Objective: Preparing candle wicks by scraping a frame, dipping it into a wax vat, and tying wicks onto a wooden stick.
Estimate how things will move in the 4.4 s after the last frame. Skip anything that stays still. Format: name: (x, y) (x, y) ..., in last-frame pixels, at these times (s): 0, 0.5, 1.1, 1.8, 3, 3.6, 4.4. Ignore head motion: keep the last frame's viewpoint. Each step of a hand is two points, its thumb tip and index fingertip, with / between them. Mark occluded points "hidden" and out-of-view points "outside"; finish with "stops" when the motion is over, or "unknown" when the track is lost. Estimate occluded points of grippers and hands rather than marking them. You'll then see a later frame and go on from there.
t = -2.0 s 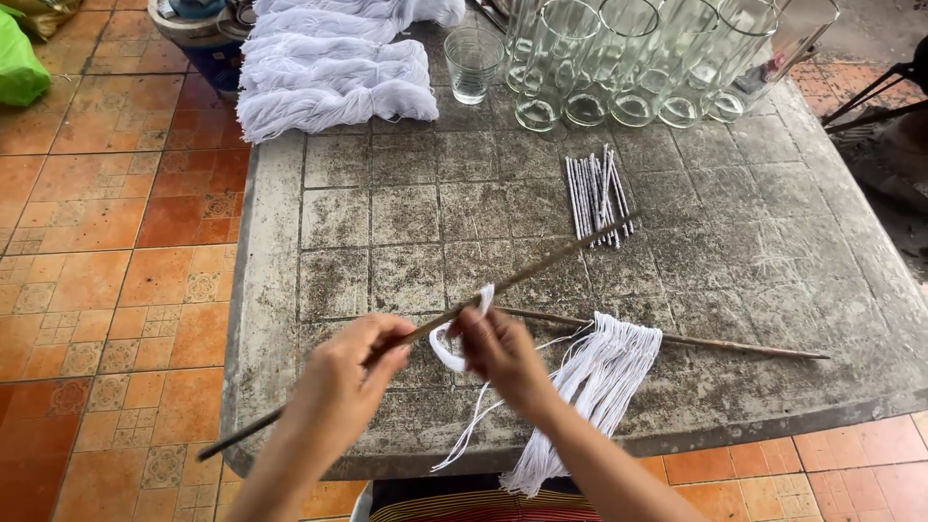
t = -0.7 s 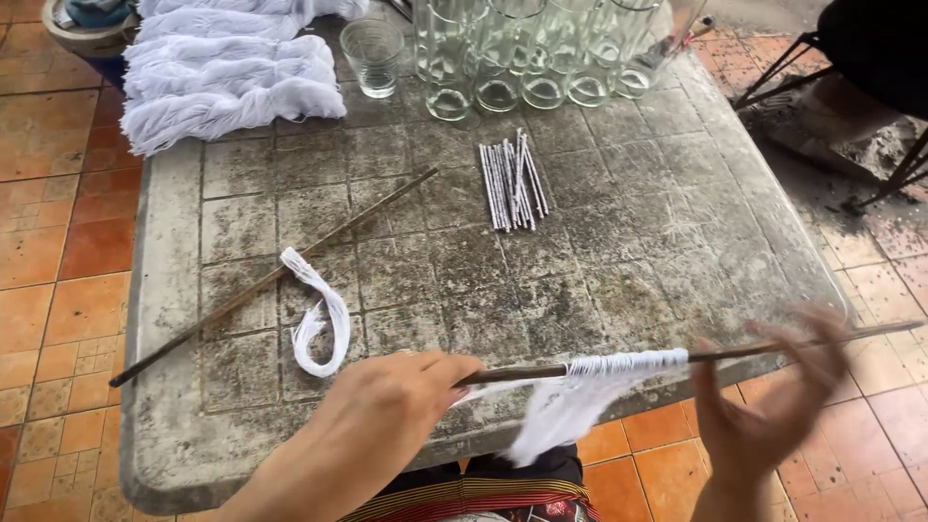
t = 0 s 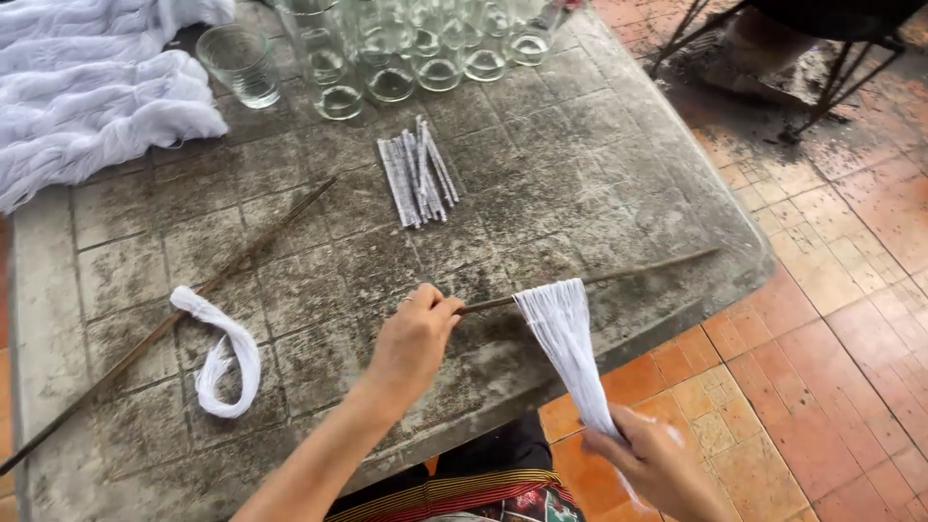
wooden stick with dark tip: (170, 320) (166, 324) (149, 388) (248, 344) (263, 339) (259, 341) (247, 341)
small bundle of white wicks: (236, 348) (236, 348) (236, 466) (295, 405) (280, 416) stops
large bundle of white wicks: (576, 362) (555, 334) stops
left hand: (455, 320)/(457, 304) (146, 354)/(134, 350) (85, 427)/(84, 415) (287, 373)/(280, 351) (257, 382)/(246, 373) (251, 378)/(249, 378) (266, 382)/(261, 372)
right hand: (587, 436)/(588, 445) (412, 399)/(396, 353) outside (238, 363)/(241, 350) (251, 366)/(246, 346) (240, 367)/(239, 347) (243, 371)/(239, 350)

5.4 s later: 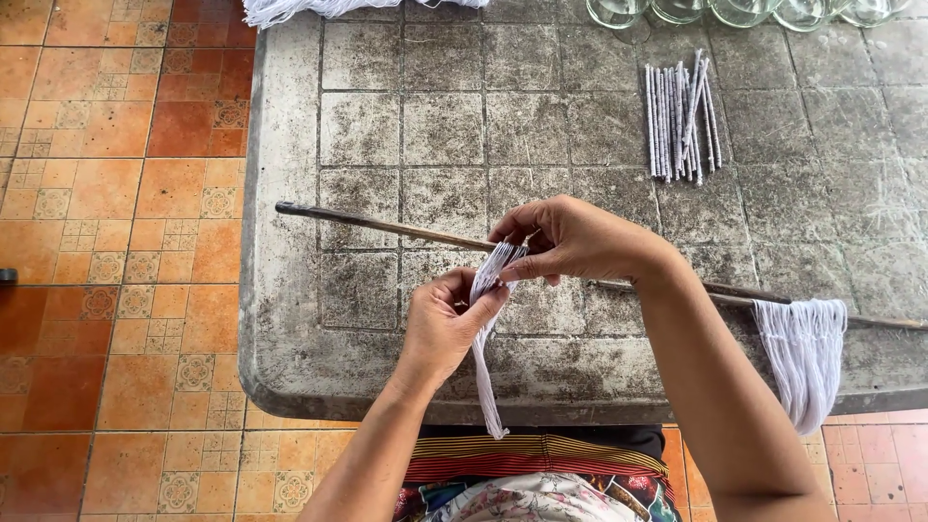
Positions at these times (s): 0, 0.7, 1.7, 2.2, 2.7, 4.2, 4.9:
wooden stick with dark tip: (529, 254) (538, 256) (522, 247) (501, 253) stops
tapered brown wooden stick: (790, 310) (790, 310) (790, 310) (790, 310) (817, 317) (787, 303) (794, 304)
small bundle of white wicks: (483, 334) (480, 335) (483, 326) (491, 329) (528, 334) stops
large bundle of white wicks: (805, 360) (805, 360) (805, 360) (805, 360) (805, 360) (799, 381) (798, 379)
left hand: (512, 295)/(498, 293) (488, 287)/(484, 287) (519, 295)/(504, 283) (528, 325)/(525, 309) (719, 302)/(726, 300) (747, 325)/(728, 310) (711, 308)/(710, 308)
right hand: (503, 281)/(491, 250) (513, 283)/(492, 251) (502, 262)/(486, 241) (637, 443)/(625, 444) unknown

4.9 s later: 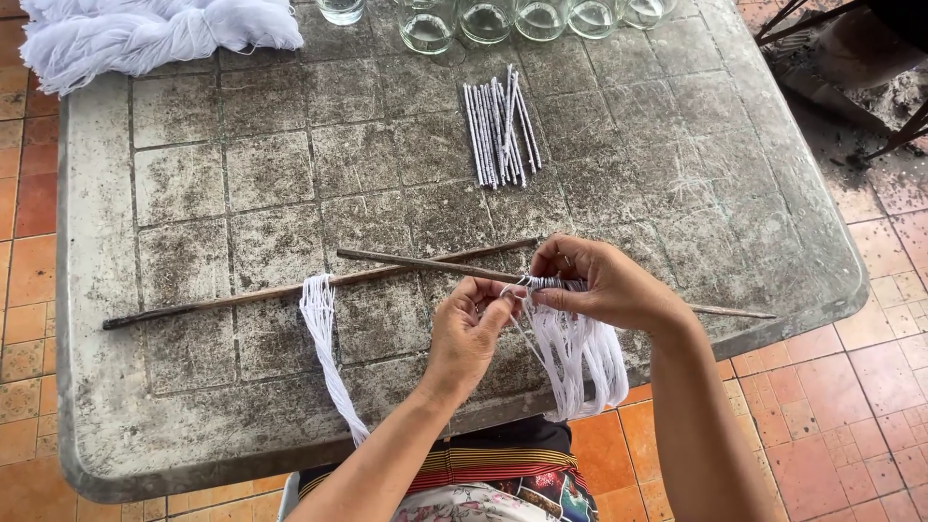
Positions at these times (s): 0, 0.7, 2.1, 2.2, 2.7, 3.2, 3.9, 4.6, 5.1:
wooden stick with dark tip: (322, 283) (322, 283) (220, 348) (220, 350) (217, 347) (351, 311) (310, 296) (336, 270) (333, 273)
tapered brown wooden stick: (555, 284) (604, 282) (617, 276) stops
small bundle of white wicks: (326, 360) (326, 360) (299, 382) (303, 382) (300, 385) (324, 399) (321, 393) (329, 356) (327, 361)
large bundle of white wicks: (580, 351) (590, 347) (574, 323) stops
single looped white wick: (522, 326) (441, 382) (377, 334) (376, 334) (373, 336) (352, 363) hidden hidden hidden
left hand: (511, 299)/(511, 299) (422, 313)/(447, 316) (202, 368)/(180, 359) (207, 370)/(184, 361) (220, 361)/(200, 353) (274, 369)/(260, 334) (276, 317)/(270, 300) (342, 322)/(320, 287) (334, 317)/(327, 312)
right hand: (534, 302)/(530, 277) (578, 300)/(569, 286) (465, 235)/(467, 230) (461, 235)/(463, 229) (437, 251)/(432, 235) (385, 306)/(392, 280) (368, 512)/(367, 498) (318, 296)/(321, 277) (321, 300)/(315, 275)

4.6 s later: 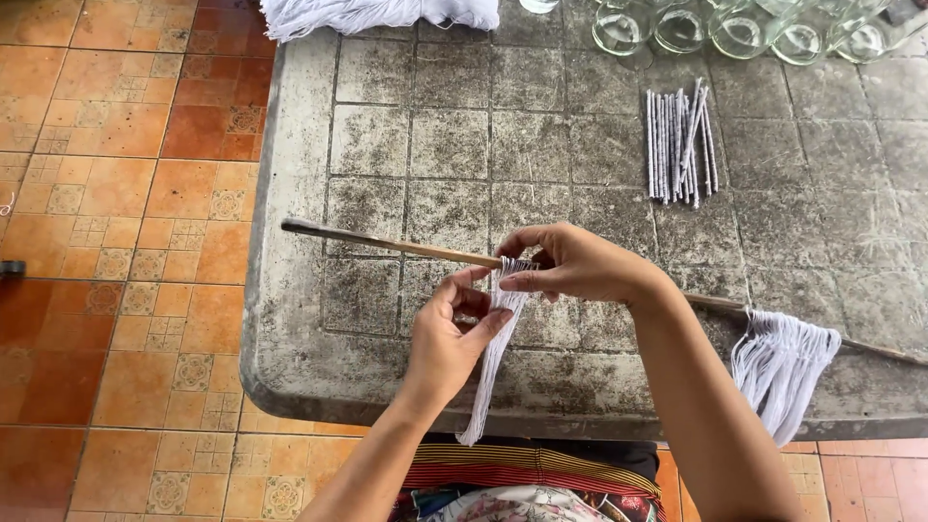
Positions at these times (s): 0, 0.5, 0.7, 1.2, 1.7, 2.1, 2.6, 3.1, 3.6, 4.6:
left hand: (508, 317)/(487, 277) (501, 310)/(490, 303) (496, 309)/(483, 301) (505, 310)/(495, 301) (499, 309)/(484, 306) (495, 307)/(475, 295) (488, 305)/(482, 298) (491, 302)/(485, 304) (504, 308)/(500, 307) (491, 320)/(509, 313)

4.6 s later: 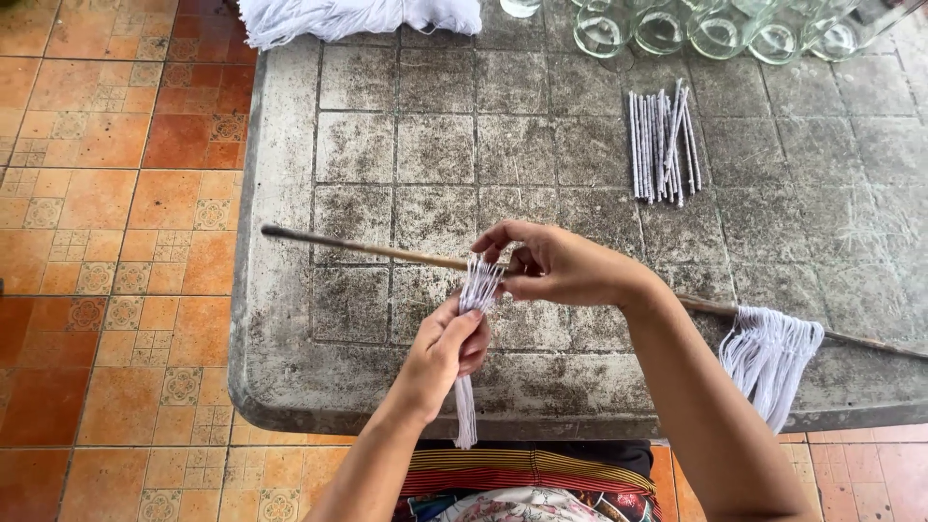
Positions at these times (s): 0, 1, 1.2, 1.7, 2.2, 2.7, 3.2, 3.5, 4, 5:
wooden stick with dark tip: (497, 270) (490, 247) (433, 202) (437, 171) (458, 232) (480, 249) (482, 250) (506, 247) (549, 244) (457, 212)
small bundle of white wicks: (467, 348) (555, 368) (657, 376) (626, 380) (612, 377) (609, 378) (607, 385) (581, 361) (589, 357) (615, 354)
left hand: (478, 320)/(496, 312) (599, 332)/(597, 340) (653, 401)/(658, 402) (647, 337)/(649, 322) (579, 312)/(594, 314) (567, 318)/(579, 288) (572, 306)/(586, 329) (420, 252)/(450, 249) (396, 255)/(391, 232) (614, 316)/(627, 317)
right hand: (501, 287)/(481, 266) (652, 341)/(634, 298) (630, 333)/(624, 316) (653, 322)/(632, 286) (636, 328)/(616, 299) (637, 343)/(631, 312) (663, 343)/(645, 319) (699, 337)/(677, 305) (736, 338)/(720, 306) (672, 328)/(652, 293)

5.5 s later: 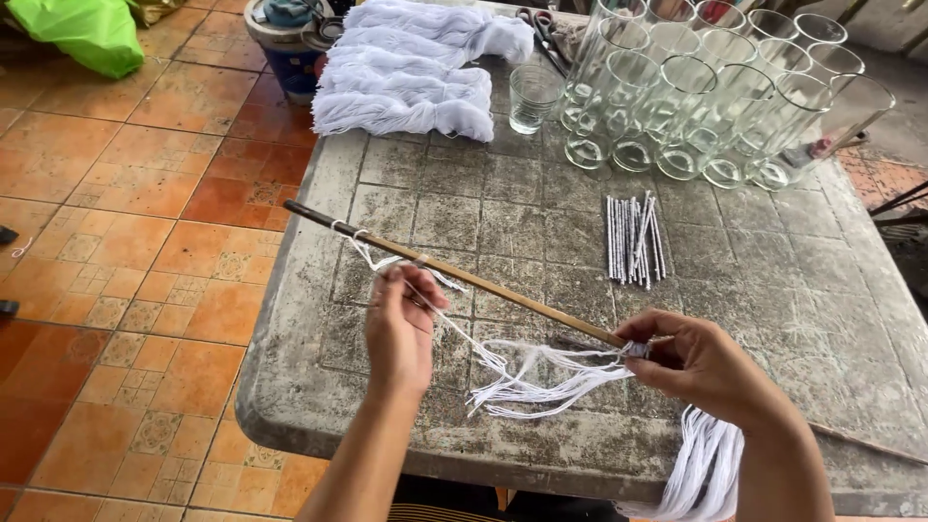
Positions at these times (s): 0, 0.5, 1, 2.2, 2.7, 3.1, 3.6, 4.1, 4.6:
wooden stick with dark tip: (471, 278) (439, 286) (468, 285) (438, 264) (446, 273) (420, 270) (423, 271) (425, 293) (429, 285)
small bundle of white wicks: (544, 380) (532, 376) (528, 388) (530, 390) (516, 391) (484, 370) (487, 367) (517, 383) (503, 379)
left hand: (399, 276)/(417, 277) (576, 365)/(576, 346) (394, 281)/(410, 279) (494, 344)/(495, 330) (428, 293)/(446, 291) (576, 376)/(571, 349) (571, 366)/(577, 353) (534, 349)/(536, 348) (559, 360)/(569, 359)
right hand: (629, 373)/(612, 347) (602, 371)/(584, 322) (629, 375)/(610, 328) (610, 369)/(598, 332) (614, 370)/(605, 329) (596, 368)/(589, 334) stops

